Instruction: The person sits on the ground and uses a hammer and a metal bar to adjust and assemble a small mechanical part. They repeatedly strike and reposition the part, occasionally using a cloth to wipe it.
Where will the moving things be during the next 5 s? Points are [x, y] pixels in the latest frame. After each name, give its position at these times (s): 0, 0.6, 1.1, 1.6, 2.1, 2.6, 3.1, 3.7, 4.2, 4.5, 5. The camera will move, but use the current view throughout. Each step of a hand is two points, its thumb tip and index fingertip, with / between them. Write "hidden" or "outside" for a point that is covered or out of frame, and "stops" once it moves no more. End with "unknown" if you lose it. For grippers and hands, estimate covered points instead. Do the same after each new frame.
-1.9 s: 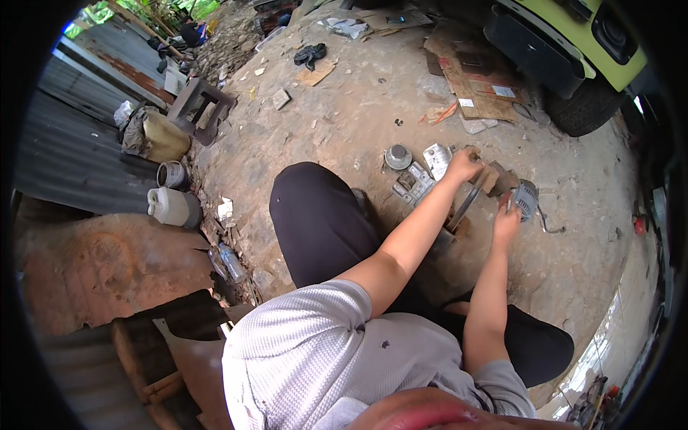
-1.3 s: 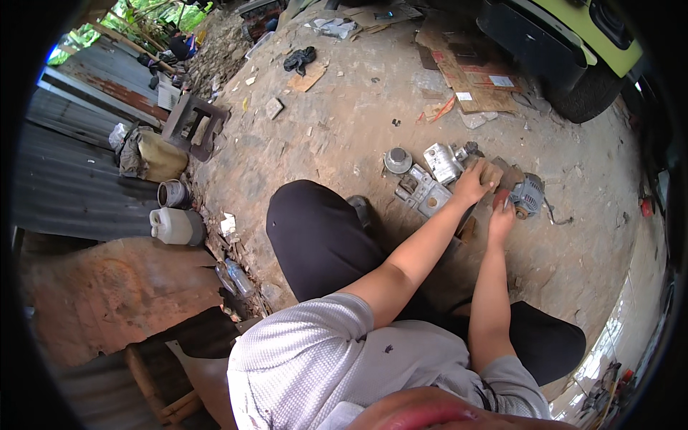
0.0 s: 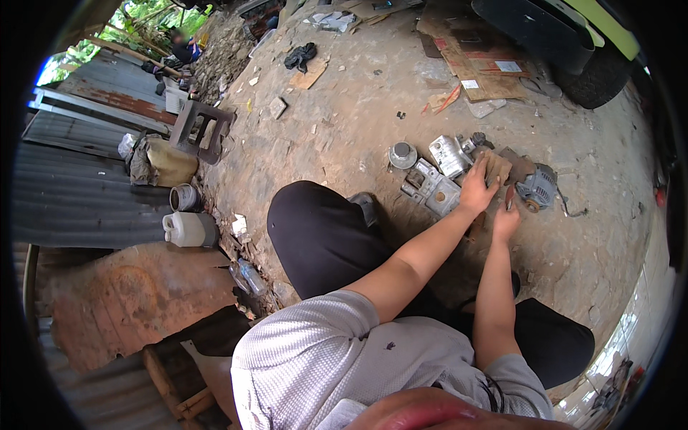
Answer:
reddish-brown sandpaper sheet: [509, 197] [508, 186] [506, 188] [506, 197] [504, 203] [509, 200] [516, 191] [512, 173] [502, 180] [509, 181] [513, 175]
right hand: [504, 202]/[511, 192] [504, 189]/[514, 171] [503, 194]/[512, 179] [502, 199]/[510, 183] [502, 207]/[509, 192] [504, 203]/[512, 189] [507, 196]/[518, 183] [503, 185]/[514, 167] [499, 189]/[507, 174] [500, 190]/[510, 174] [507, 184]/[513, 173]

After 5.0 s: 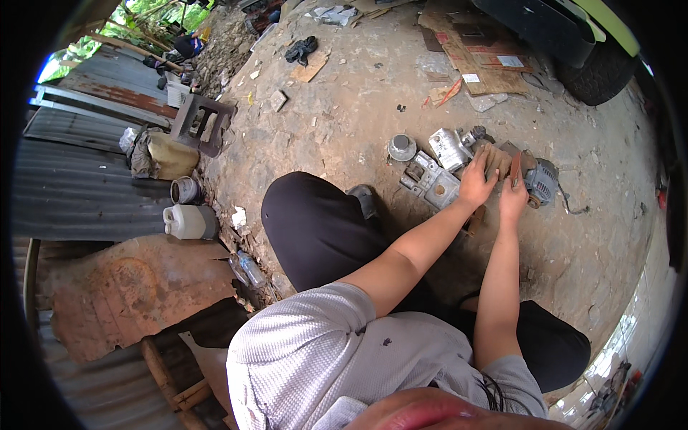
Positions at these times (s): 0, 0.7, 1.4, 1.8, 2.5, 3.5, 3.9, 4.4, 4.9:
reddish-brown sandpaper sheet: [515, 169] [512, 206] [512, 173] [506, 167] [507, 206] [510, 184] [511, 204] [507, 186] [509, 175]
right hand: [509, 178]/[516, 167] [504, 202]/[510, 194] [506, 182]/[516, 165] [502, 177]/[511, 162] [502, 203]/[509, 192] [506, 194]/[518, 178] [501, 197]/[513, 182] [499, 194]/[514, 175] [502, 185]/[516, 164]

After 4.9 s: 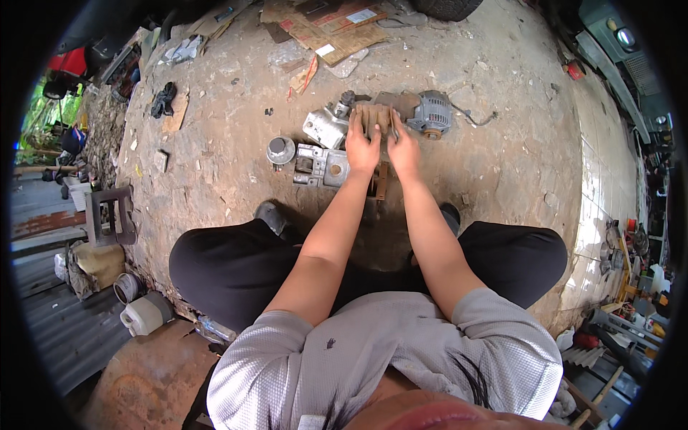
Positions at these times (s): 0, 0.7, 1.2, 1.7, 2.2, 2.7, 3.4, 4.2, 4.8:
reddish-brown sandpaper sheet: [393, 125] [403, 115] [384, 155] [387, 157] [392, 147] [388, 175] [390, 177] [388, 158] [392, 158]
rusty metal bracket with curved bar: [378, 133] [375, 144] [385, 129] [388, 132] [394, 138] stops
left hand: [378, 126]/[359, 111] [364, 113]/[355, 104] [373, 115]/[367, 111] [386, 110]/[371, 104] [384, 116]/[377, 108] stops
right hand: [391, 138]/[395, 111] [402, 127]/[399, 108] [400, 148]/[383, 146] [397, 153]/[397, 153] [396, 147]/[393, 147] [394, 166]/[391, 166] [399, 163]/[389, 164] [395, 157]/[389, 157] [398, 157]/[391, 158]

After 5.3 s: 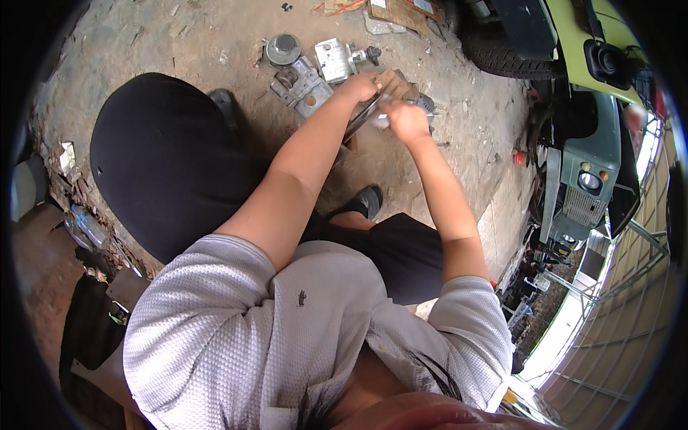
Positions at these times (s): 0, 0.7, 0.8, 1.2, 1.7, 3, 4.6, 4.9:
reddish-brown sandpaper sheet: [383, 113] [384, 116] [370, 118] [398, 96] [394, 98] [373, 103] [365, 100] [343, 114]
rusty metal bracket with curved bar: [370, 107] [369, 111] [371, 98] [369, 112] [366, 109] [350, 97] [339, 82] [333, 78]
left hand: [381, 84]/[377, 74] [381, 85]/[377, 78] [379, 80]/[375, 72] [380, 86]/[377, 77] [379, 85]/[378, 76] [369, 80]/[364, 66] [354, 69]/[349, 57] [345, 62]/[346, 51]
right hand: [391, 113]/[381, 106] [392, 115]/[379, 109] [392, 112]/[376, 107] [408, 101]/[393, 94] [409, 98]/[394, 89] [369, 119]/[369, 115] [361, 117]/[357, 110] [346, 130]/[340, 126]

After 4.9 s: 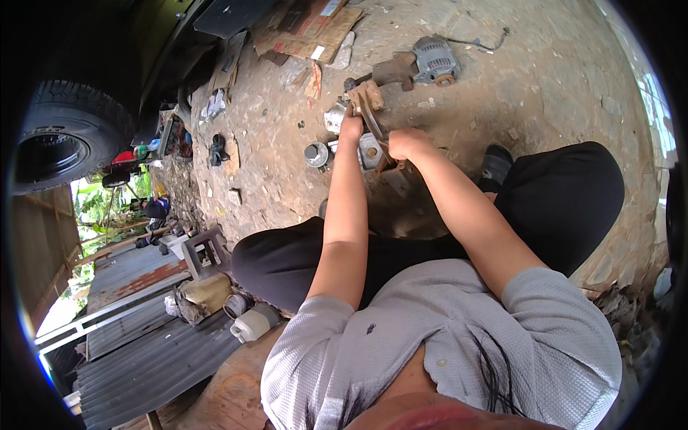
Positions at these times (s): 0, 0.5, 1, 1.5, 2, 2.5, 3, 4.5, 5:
reddish-brown sandpaper sheet: [387, 143] [391, 126] [413, 135] [388, 116] [404, 136] [395, 118] [405, 129] [412, 129] [392, 119]
rusty metal bracket with curved bar: [372, 121] [379, 124] [401, 116] [384, 123] [392, 121] [390, 122] [395, 119] [398, 119] [387, 123]
left hand: [359, 108]/[355, 100] [361, 104]/[354, 100] [383, 99]/[381, 97] [378, 103]/[374, 100] [377, 102]/[371, 97] [375, 102]/[370, 99] [376, 100]/[371, 97] [378, 100]/[370, 98] [375, 102]/[368, 102]
right hand: [400, 150]/[399, 149] [393, 137]/[396, 144] [410, 140]/[422, 140] [402, 133]/[409, 133] [401, 135]/[410, 137] [396, 126]/[403, 129] [397, 128]/[409, 131] [403, 132]/[417, 133] [398, 127]/[405, 130]

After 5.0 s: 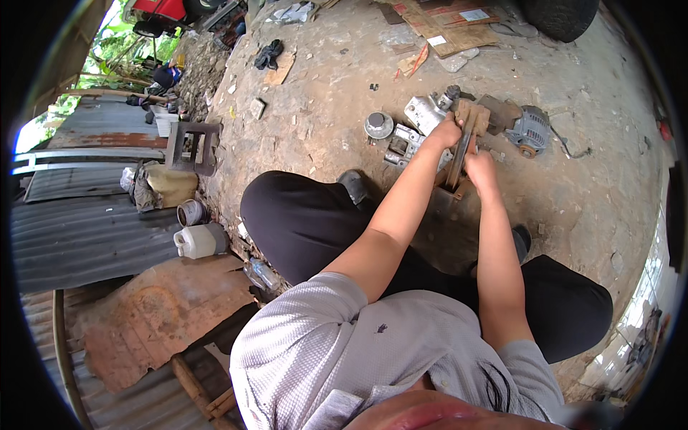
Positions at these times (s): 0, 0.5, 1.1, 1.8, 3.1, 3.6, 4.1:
reddish-brown sandpaper sheet: [472, 146] [478, 166] [479, 170] [479, 153] [471, 164] [487, 116] [474, 118]
rusty metal bracket with curved bar: [462, 144] [474, 147] [478, 148] [472, 146] [468, 146] [461, 141] [461, 149]
left hand: [469, 121]/[458, 114] [476, 123]/[463, 115] [478, 122]/[469, 118] [471, 121]/[462, 115] [467, 120]/[460, 114] [460, 123]/[458, 127] [463, 126]/[463, 132]
right hand: [473, 157]/[473, 163] [474, 168]/[477, 173] [475, 169]/[477, 176] [472, 162]/[474, 165] [466, 162]/[469, 167] [482, 130]/[487, 125] [483, 130]/[483, 124]

